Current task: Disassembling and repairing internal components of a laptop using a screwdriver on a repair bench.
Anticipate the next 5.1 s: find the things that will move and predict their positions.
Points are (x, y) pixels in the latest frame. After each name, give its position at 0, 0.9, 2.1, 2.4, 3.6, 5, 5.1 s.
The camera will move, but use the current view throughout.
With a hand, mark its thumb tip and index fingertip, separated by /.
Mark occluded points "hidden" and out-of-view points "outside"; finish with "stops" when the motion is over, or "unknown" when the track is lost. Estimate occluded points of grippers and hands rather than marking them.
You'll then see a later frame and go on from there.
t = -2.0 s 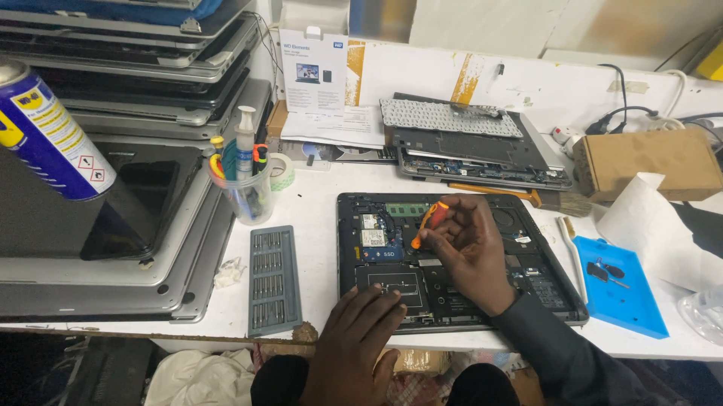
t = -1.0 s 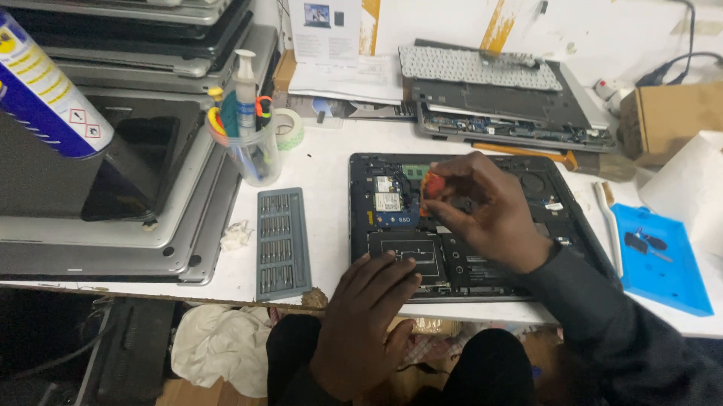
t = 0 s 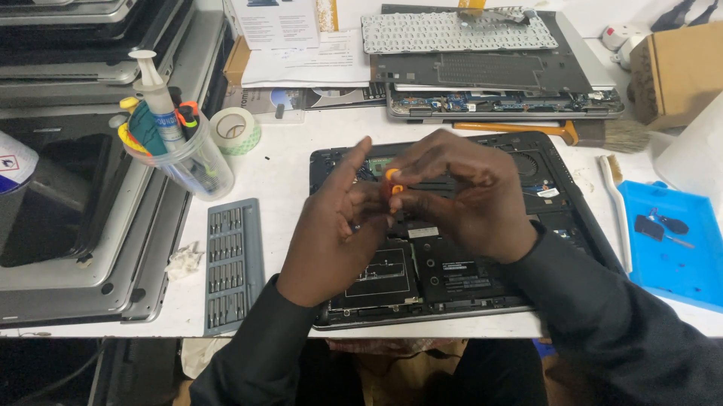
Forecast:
red and orange screwdriver: (393, 191) (381, 191) (393, 196) (390, 194) (403, 258) (403, 265) (394, 272)
left hand: (387, 217)/(366, 140) (390, 214)/(373, 148) (385, 208)/(374, 148) (347, 240)/(336, 179) (369, 344)/(376, 311) (411, 309)/(390, 202) (411, 301)/(391, 215)
right hand: (388, 206)/(401, 186) (396, 191)/(374, 169) (394, 205)/(416, 189) (389, 215)/(408, 188) (401, 277)/(428, 246) (401, 287)/(435, 257) (400, 291)/(411, 265)

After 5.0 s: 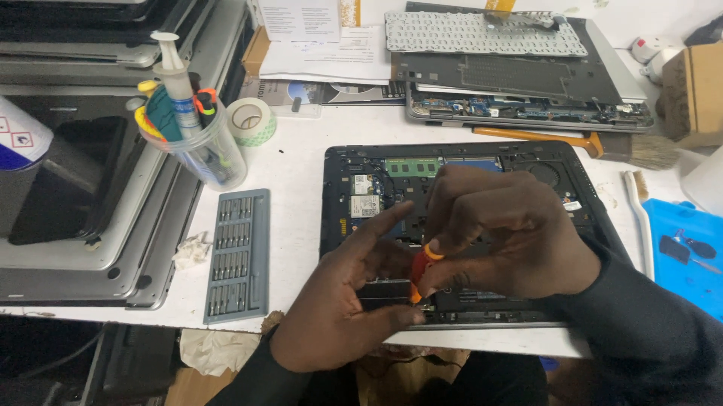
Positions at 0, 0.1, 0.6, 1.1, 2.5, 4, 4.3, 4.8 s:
red and orange screwdriver: (421, 268) (411, 276) (417, 284) (419, 273) (389, 192) (359, 183) (341, 199) (352, 203)
left hand: (426, 316)/(409, 202) (425, 307)/(409, 215) (410, 302)/(407, 210) (423, 299)/(411, 218) (362, 341)/(372, 319) (374, 334)/(380, 302) (338, 312)/(348, 275) (353, 220)/(353, 175)
right hand: (420, 292)/(457, 263) (420, 297)/(432, 269) (427, 301)/(443, 287) (436, 313)/(439, 268) (388, 220)/(401, 168) (346, 211)/(355, 165) (346, 219)/(336, 183) (337, 228)/(354, 199)

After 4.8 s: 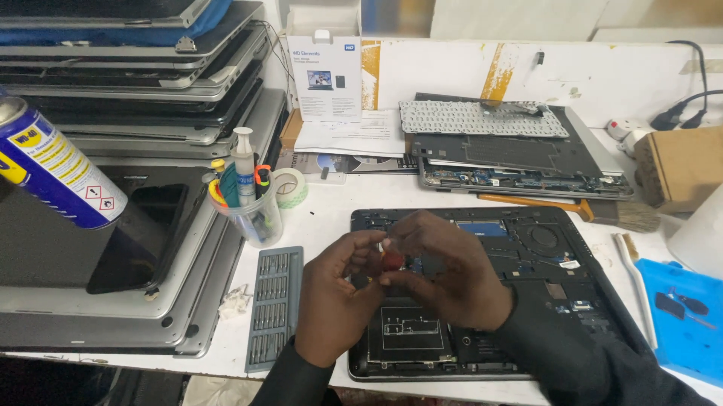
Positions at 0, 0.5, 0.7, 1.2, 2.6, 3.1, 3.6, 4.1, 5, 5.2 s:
red and orange screwdriver: (390, 261) (373, 269) (377, 263) (381, 266) (389, 259) (383, 256) (425, 217) (635, 307) (676, 365) outside
left hand: (388, 275)/(388, 238) (389, 278)/(356, 210) (389, 273)/(358, 216) (370, 282)/(360, 220) (397, 283)/(368, 212) (399, 321)/(354, 260) (417, 364)/(394, 324) (420, 372)/(402, 332) (407, 367)/(415, 331) (399, 383)/(414, 341)
right hand: (380, 281)/(394, 258) (390, 266)/(367, 261) (377, 280)/(373, 257) (394, 268)/(381, 261) (384, 271)/(401, 260) (382, 279)/(397, 255) (421, 228)/(443, 192) (605, 332)/(616, 266) (644, 366)/(674, 333) (718, 374)/outside

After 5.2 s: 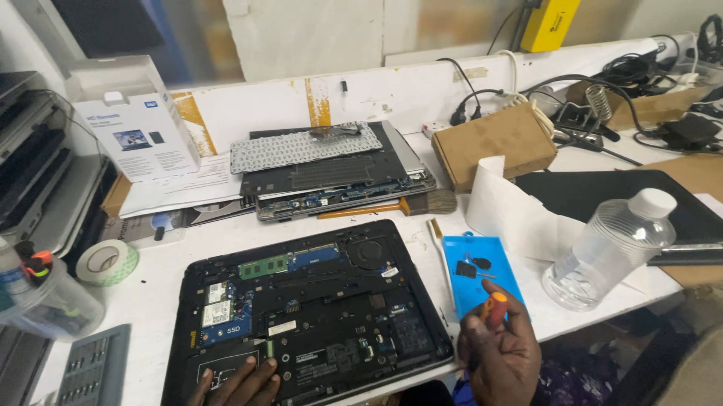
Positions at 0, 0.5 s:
red and orange screwdriver: (494, 310) (463, 330)
right hand: (474, 320)/(487, 285) (436, 330)/(433, 314)

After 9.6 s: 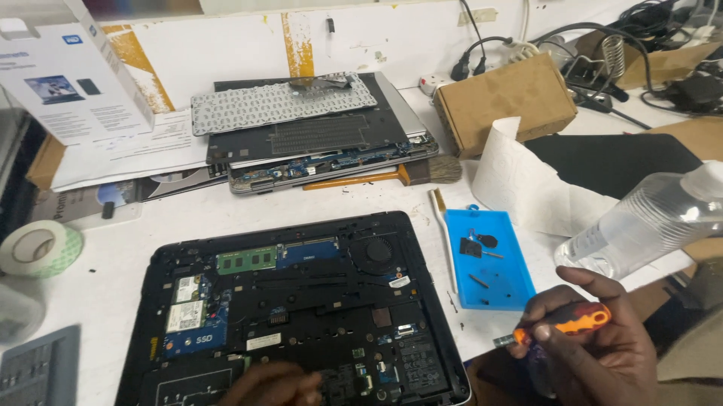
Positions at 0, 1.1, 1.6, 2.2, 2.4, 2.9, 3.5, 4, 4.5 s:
red and orange screwdriver: (565, 324) (594, 353) (590, 354) (587, 357) (588, 358) (604, 344) (644, 296) (667, 321) (552, 385)
left hand: outside/(310, 365) (318, 312)/(328, 301) (319, 315)/(329, 299) (324, 311)/(327, 308) (323, 308)/(326, 315) (325, 315)/(326, 309) (475, 272)/(480, 267) (486, 244)/(488, 253) (469, 391)/(467, 385)
right hand: (542, 339)/(564, 275) (567, 363)/(590, 304) (563, 365)/(586, 304) (560, 367)/(583, 306) (561, 370)/(583, 307) (576, 355)/(605, 297) (611, 297)/(644, 245) (638, 323)/(668, 274) (530, 394)/(552, 324)

